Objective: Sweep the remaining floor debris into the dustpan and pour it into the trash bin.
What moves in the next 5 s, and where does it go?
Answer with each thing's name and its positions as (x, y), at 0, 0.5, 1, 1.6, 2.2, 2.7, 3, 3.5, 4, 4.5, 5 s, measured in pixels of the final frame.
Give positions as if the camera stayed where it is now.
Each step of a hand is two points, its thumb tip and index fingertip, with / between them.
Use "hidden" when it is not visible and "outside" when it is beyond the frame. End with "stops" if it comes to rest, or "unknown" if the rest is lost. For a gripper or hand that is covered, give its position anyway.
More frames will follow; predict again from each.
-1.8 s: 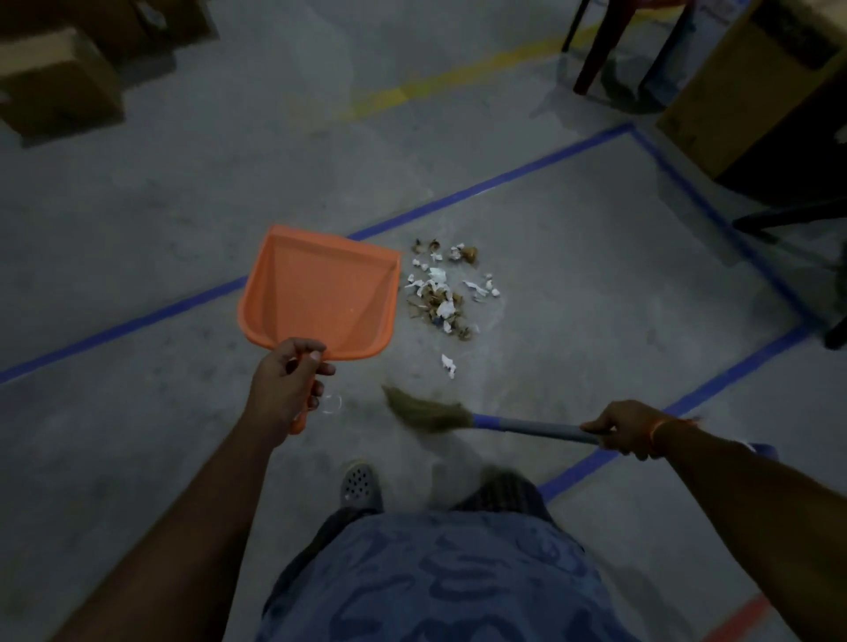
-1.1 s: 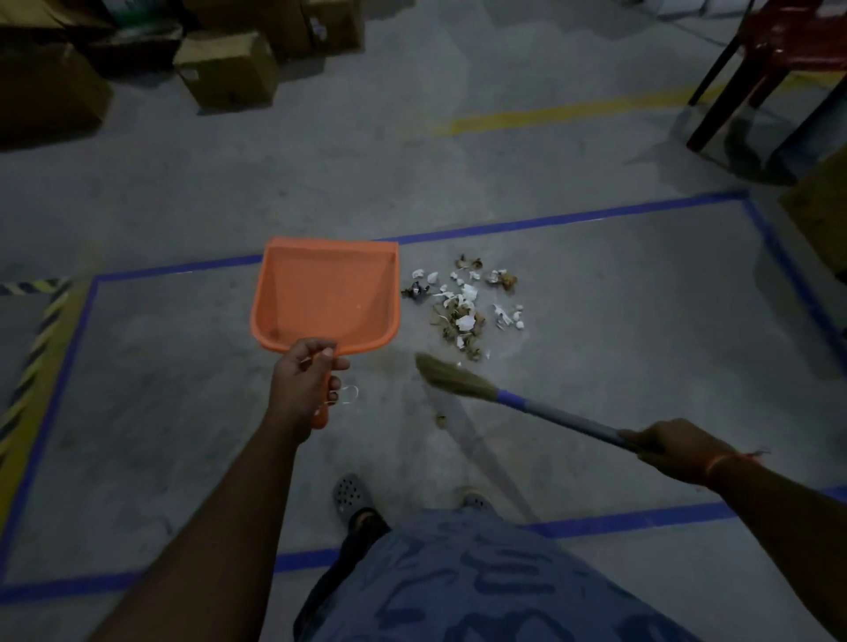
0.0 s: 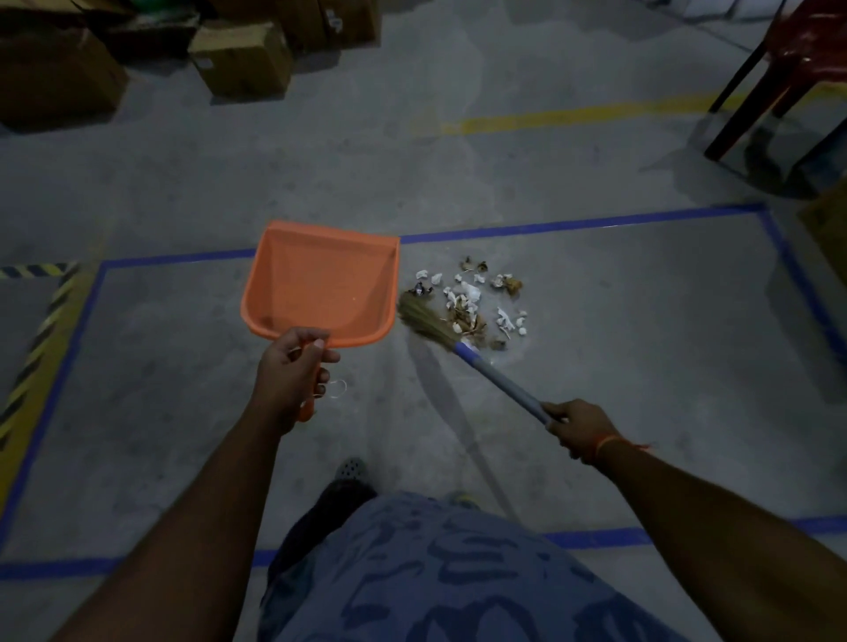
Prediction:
orange dustpan: (323, 287) (216, 232) (201, 146) (254, 68) (304, 27) (311, 26) (315, 27) (305, 27) (284, 24) (295, 47) (346, 85)
grass broom with blue and metal handle: (466, 353) (381, 290) (383, 253) (385, 195) (356, 177) (351, 158) (359, 164) (353, 95) (324, 70) (334, 115) (370, 185)
pile of paper and cardboard scraps: (468, 306) (451, 297) (453, 289) (454, 275) (431, 253) stops
left hand: (319, 344)/(327, 339) (209, 281)/(216, 277) (187, 190)/(191, 185) (226, 102)/(231, 102) (276, 49)/(278, 49) (280, 43)/(283, 46) (284, 45)/(286, 47) (273, 44)/(277, 47) (256, 44)/(258, 45) (265, 64)/(268, 65) (312, 96)/(316, 100)
right hand: (550, 422)/(542, 405) (417, 343)/(417, 337) (385, 327)/(398, 321) (365, 240)/(361, 244) (302, 213)/(313, 222) (312, 188)/(317, 197) (297, 200)/(305, 209) (294, 143)/(323, 137) (285, 112)/(312, 89) (302, 147)/(330, 121) (353, 191)/(379, 178)

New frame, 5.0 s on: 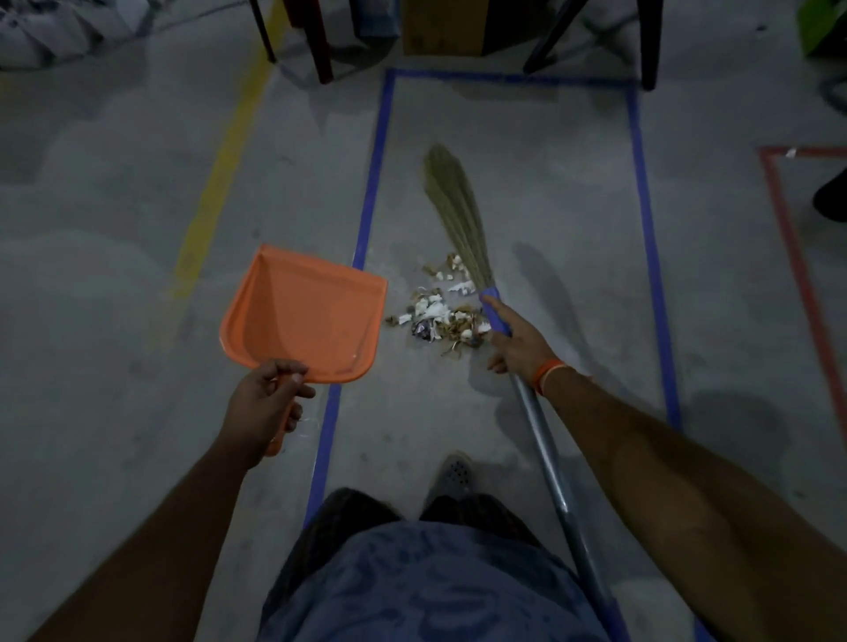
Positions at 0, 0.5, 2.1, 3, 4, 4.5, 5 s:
orange dustpan: (304, 319) (338, 285) (374, 345) (391, 347) (393, 335) (411, 336) (409, 334)
grass broom with blue and metal handle: (494, 310) (519, 304) (518, 376) (507, 380) (516, 396) (499, 388) (484, 393)
pile of paper and cardboard scraps: (443, 312) (443, 312) (443, 312) (443, 312) (443, 312) (451, 338) (431, 340)
left hand: (295, 379)/(303, 375) (324, 332)/(330, 331) (355, 363)/(357, 364) (371, 366)/(372, 367) (376, 349)/(377, 350) (395, 349)/(395, 350) (398, 347)/(399, 348)
right hand: (494, 335)/(485, 297) (517, 306)/(503, 297) (518, 377)/(520, 367) (506, 378)/(508, 371) (517, 401)/(517, 397) (498, 389)/(500, 379) (485, 395)/(483, 382)

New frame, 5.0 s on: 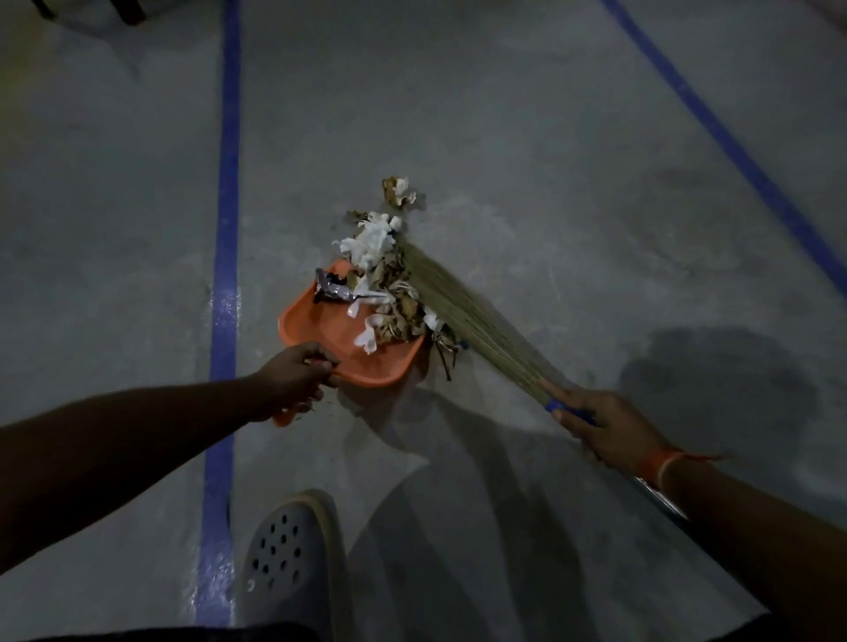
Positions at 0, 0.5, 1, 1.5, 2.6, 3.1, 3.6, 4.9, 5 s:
orange dustpan: (344, 331) (340, 326) (333, 317) (334, 307) (278, 283) (188, 339) (199, 327) (244, 291) (246, 275)
grass broom with blue and metal handle: (556, 405) (550, 422) (559, 427) (580, 408) (509, 259) (485, 259) (450, 275) (424, 348) (431, 342)
pile of paper and cardboard scraps: (380, 289) (358, 301) (337, 305) (346, 301) (291, 288) (208, 343) (214, 332) (260, 289) (263, 278)
thin black cable tie: (443, 360) (445, 371) (423, 365) (404, 326) (345, 295) (265, 352) (264, 341) (306, 333) (310, 309)
left hand: (326, 365)/(331, 368) (320, 358)/(327, 359) (318, 347)/(326, 349) (306, 347)/(315, 347) (246, 326)/(253, 327) (143, 382)/(151, 381) (143, 362)/(151, 362) (216, 322)/(226, 321) (214, 307)/(224, 307)
right hand: (558, 410)/(544, 380) (557, 431)/(540, 393) (566, 433)/(546, 396) (597, 424)/(576, 392) (507, 263)/(509, 237) (483, 259)/(485, 241) (448, 277)/(443, 259) (424, 352)/(411, 332) (432, 344)/(419, 324)

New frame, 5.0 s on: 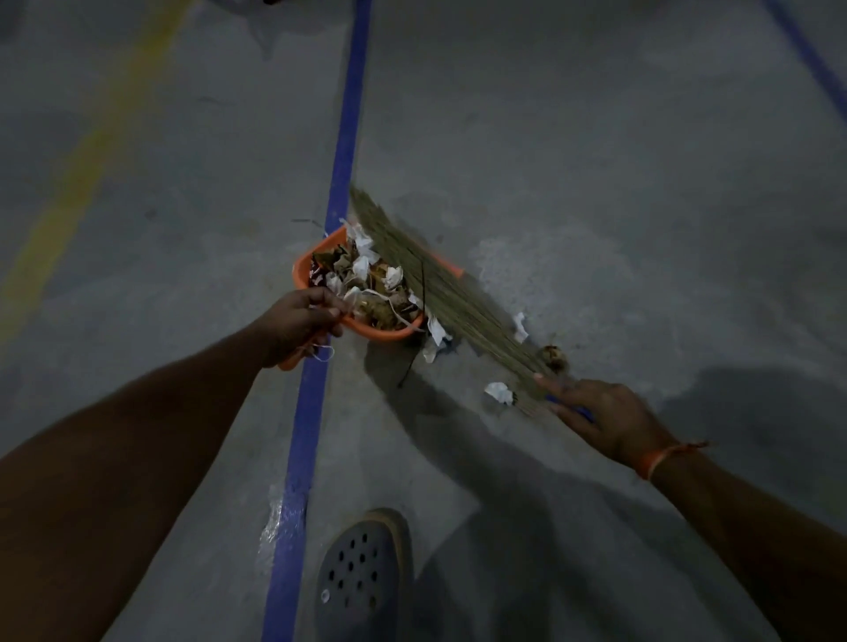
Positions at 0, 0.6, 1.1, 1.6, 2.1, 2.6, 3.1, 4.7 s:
orange dustpan: (365, 286) outside hidden hidden outside outside outside outside
grass broom with blue and metal handle: (553, 398) hidden hidden hidden hidden hidden outside outside
pile of paper and cardboard scraps: (365, 281) (423, 155) outside outside outside outside outside outside
thin black cable tie: (421, 331) (645, 114) outside outside outside hidden hidden outside
left hand: (331, 314)/(341, 316) outside unknown

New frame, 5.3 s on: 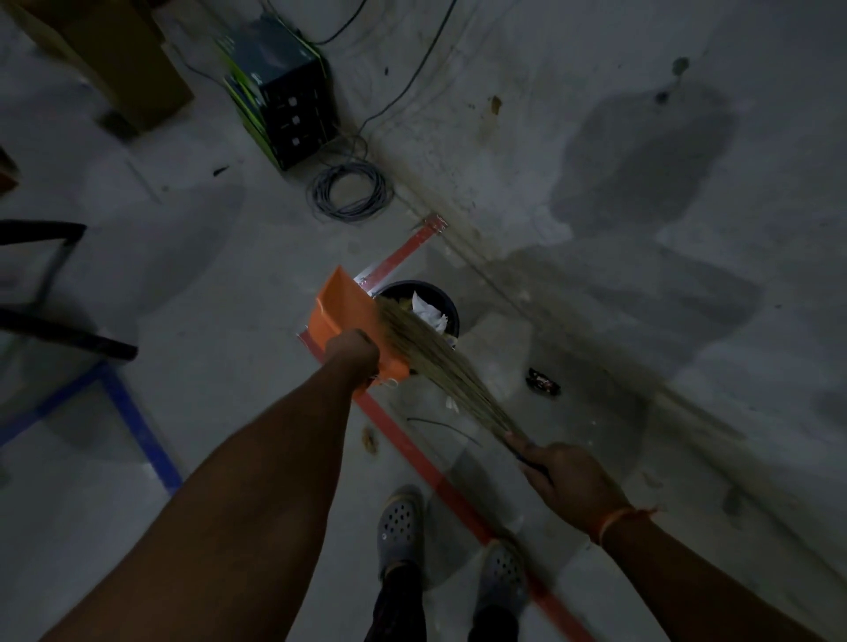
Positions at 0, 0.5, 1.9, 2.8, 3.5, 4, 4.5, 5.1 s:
orange dustpan: (348, 320) (325, 319) outside outside outside outside outside outside
grass broom with blue and metal handle: (516, 446) (525, 467) outside outside (722, 588) (774, 593) (773, 594) (684, 613)
dark shiny wrapper: (541, 383) (541, 383) (541, 383) (541, 383) (541, 383) outside outside outside
white paper strip: (451, 402) (451, 402) (451, 402) (451, 402) (451, 402) (451, 402) (451, 402) (522, 517)
left hand: (372, 301)/(354, 283) (348, 324)/(345, 325) outside outside outside outside outside outside
right hand: (520, 462)/(506, 426) (533, 485)/(512, 448) outside outside outside outside/(840, 632) outside outside

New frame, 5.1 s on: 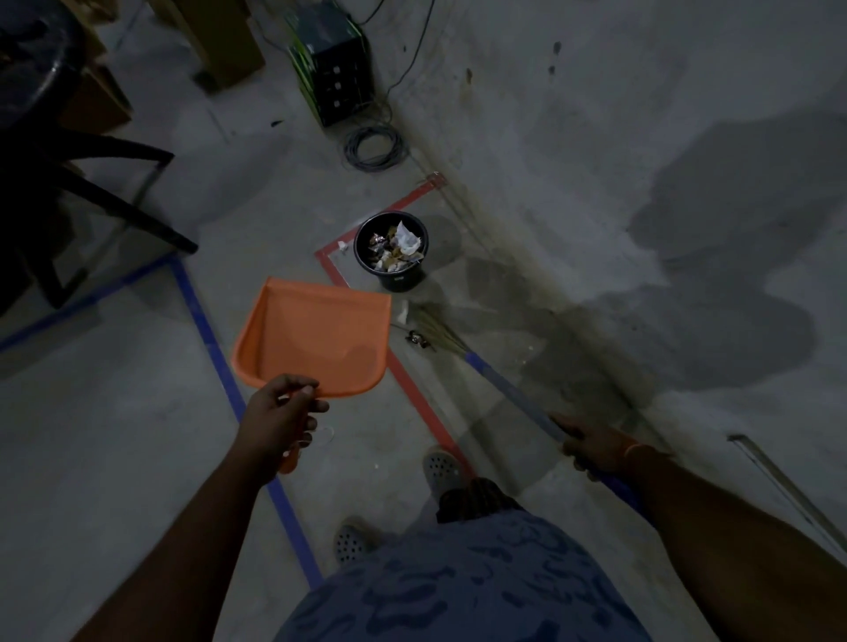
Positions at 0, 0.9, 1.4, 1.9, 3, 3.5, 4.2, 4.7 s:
orange dustpan: (314, 339) (269, 349) (205, 374) (165, 408) (48, 368) (74, 288) (43, 246) (26, 257)
grass broom with blue and metal handle: (475, 361) (415, 350) (349, 399) (356, 420) (286, 269) (280, 202) (279, 227) (234, 247)
dark shiny wrapper: (418, 340) (309, 409) (292, 407) (257, 418) (260, 470) stops
white paper strip: (402, 312) (281, 426) (245, 459) stops
left hand: (310, 389)/(317, 388) (271, 403)/(280, 401) (220, 424)/(227, 418) (189, 456)/(194, 450) (76, 413)/(85, 407) (105, 329)/(112, 323) (52, 294)/(62, 289) (32, 304)/(40, 301)
right hand: (564, 446)/(550, 418) (502, 415)/(492, 383) (462, 431)/(442, 406) (458, 454)/(445, 440) (348, 322)/(348, 316) (311, 258)/(314, 258) (273, 280)/(283, 284) (261, 308)/(262, 310)

